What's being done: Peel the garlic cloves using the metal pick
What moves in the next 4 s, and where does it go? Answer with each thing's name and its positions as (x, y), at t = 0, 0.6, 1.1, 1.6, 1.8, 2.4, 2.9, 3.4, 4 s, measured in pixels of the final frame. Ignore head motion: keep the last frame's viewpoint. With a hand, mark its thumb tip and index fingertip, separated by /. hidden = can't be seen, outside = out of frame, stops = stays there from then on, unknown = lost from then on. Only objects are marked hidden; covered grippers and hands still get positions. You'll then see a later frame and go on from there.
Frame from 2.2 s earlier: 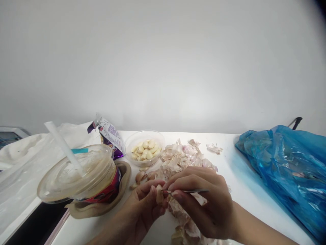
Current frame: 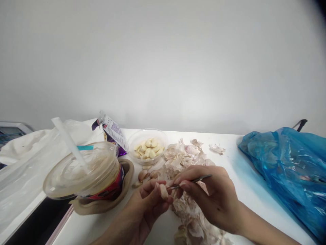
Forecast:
garlic clove: (164, 192) (162, 189) (164, 195) (164, 186) (162, 184) (163, 184) (164, 185) (162, 186) (164, 189)
metal pick: (190, 182) (193, 193) (184, 188) (187, 188) (191, 192) (195, 181) (194, 188) (193, 188) (189, 173)
left hand: (166, 187)/(164, 185) (164, 183)/(163, 180) (168, 188)/(163, 192) (167, 186)/(164, 173) (166, 184)/(165, 176) (163, 186)/(161, 179) (167, 186)/(158, 176) (165, 188)/(157, 177) (170, 191)/(160, 177)
right hand: (183, 187)/(176, 188) (179, 202)/(172, 201) (177, 194)/(169, 194) (180, 193)/(173, 189) (181, 195)/(172, 190) (188, 185)/(179, 182) (186, 191)/(178, 185) (184, 188)/(176, 185) (185, 171)/(177, 182)

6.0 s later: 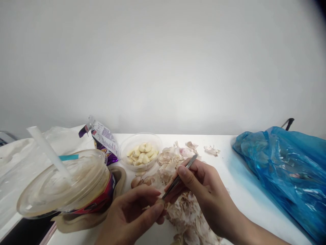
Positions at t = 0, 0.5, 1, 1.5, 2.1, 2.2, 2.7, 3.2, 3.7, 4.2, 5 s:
garlic clove: (160, 202) (159, 200) (158, 197) (154, 194) (156, 197) (156, 197) (157, 196) (155, 193) (155, 193) (156, 194) (153, 190)
metal pick: (179, 177) (175, 179) (181, 173) (179, 178) (178, 179) (178, 177) (178, 175) (179, 176) (180, 178) (183, 199) (184, 218)
right hand: (185, 164)/(179, 183) (173, 167)/(175, 186) (179, 167)/(172, 180) (175, 179)/(164, 182) (175, 177)/(165, 185) (175, 173)/(167, 184) (176, 167)/(170, 179) (177, 172)/(170, 181) (175, 179)/(167, 183) (171, 200)/(162, 199) (166, 211)/(154, 211)

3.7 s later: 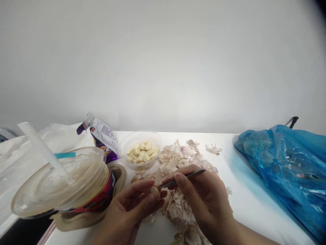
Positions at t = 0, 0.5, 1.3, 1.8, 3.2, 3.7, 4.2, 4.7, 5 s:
garlic clove: (155, 193) (157, 193) (154, 189) (149, 190) (160, 202) (163, 210) (164, 216) stops
metal pick: (181, 178) (185, 200) (186, 221) (181, 212) (194, 215) (200, 231) outside (204, 239) (199, 226)
left hand: (159, 192)/(155, 184) (163, 191)/(162, 182) (157, 185)/(160, 184) (152, 186)/(157, 185) (167, 209)/(162, 196) (171, 214)/(167, 202) (172, 227)/(166, 210) (175, 224)/(168, 210) (174, 227)/(169, 210)
right hand: (176, 179)/(168, 183) (172, 201)/(162, 200) (167, 213)/(154, 213) (174, 210)/(160, 209) (186, 220)/(176, 215) (190, 230)/(180, 229) outside (192, 237)/(181, 240) (192, 224)/(181, 230)

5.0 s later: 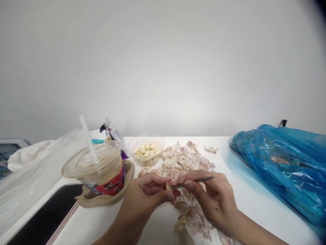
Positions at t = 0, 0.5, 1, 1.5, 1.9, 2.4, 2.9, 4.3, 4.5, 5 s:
garlic clove: (169, 187) (171, 187) (169, 184) (169, 186) (169, 187) (169, 188) (170, 187) (174, 182) (175, 184) (172, 183)
metal pick: (193, 182) (194, 179) (195, 183) (205, 188) (203, 195) (202, 198) (199, 197) (217, 168) (211, 166) (205, 178)
left hand: (176, 194)/(172, 183) (178, 190)/(174, 181) (174, 186)/(171, 177) (176, 187)/(173, 179) (175, 189)/(170, 180) (176, 190)/(169, 181) (176, 190)/(171, 181) (178, 188)/(178, 170) (180, 190)/(178, 176) (177, 188)/(175, 175)
right hand: (188, 183)/(180, 184) (189, 180)/(181, 185) (190, 185)/(181, 181) (198, 192)/(191, 187) (195, 198)/(187, 195) (193, 202)/(186, 195) (193, 201)/(185, 196) (212, 168)/(203, 168) (209, 164)/(199, 169) (202, 180)/(193, 181)

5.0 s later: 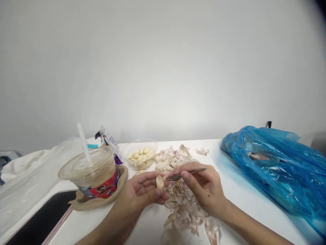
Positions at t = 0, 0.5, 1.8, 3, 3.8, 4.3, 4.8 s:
garlic clove: (160, 182) (163, 185) (164, 186) stops
metal pick: (186, 174) (185, 178) (183, 184) (179, 187) (181, 187) stops
left hand: (163, 186)/(163, 175) (164, 190)/(168, 180) (168, 189)/(169, 175) (168, 195)/(169, 178) (167, 191)/(167, 178) (168, 194)/(168, 182) (170, 194)/(169, 179)
right hand: (183, 175)/(175, 177) (180, 182)/(173, 176) (176, 185)/(169, 186) (174, 188)/(167, 192) (175, 190)/(169, 190) (174, 191)/(170, 192) (174, 192)/(171, 193)

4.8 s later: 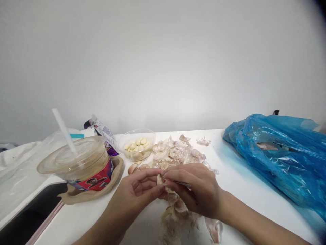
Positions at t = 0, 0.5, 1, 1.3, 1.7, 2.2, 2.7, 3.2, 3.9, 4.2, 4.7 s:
metal pick: (178, 182) (179, 183) (179, 183) (179, 184) (178, 185) (178, 192) (183, 182) (183, 181) (183, 184) (182, 185) (181, 188)
right hand: (170, 186)/(166, 188) (170, 186)/(165, 188) (169, 186)/(165, 188) (170, 186)/(165, 188) (170, 187)/(165, 191) (170, 192)/(164, 195) (172, 184)/(167, 186) (172, 185)/(168, 187) stops

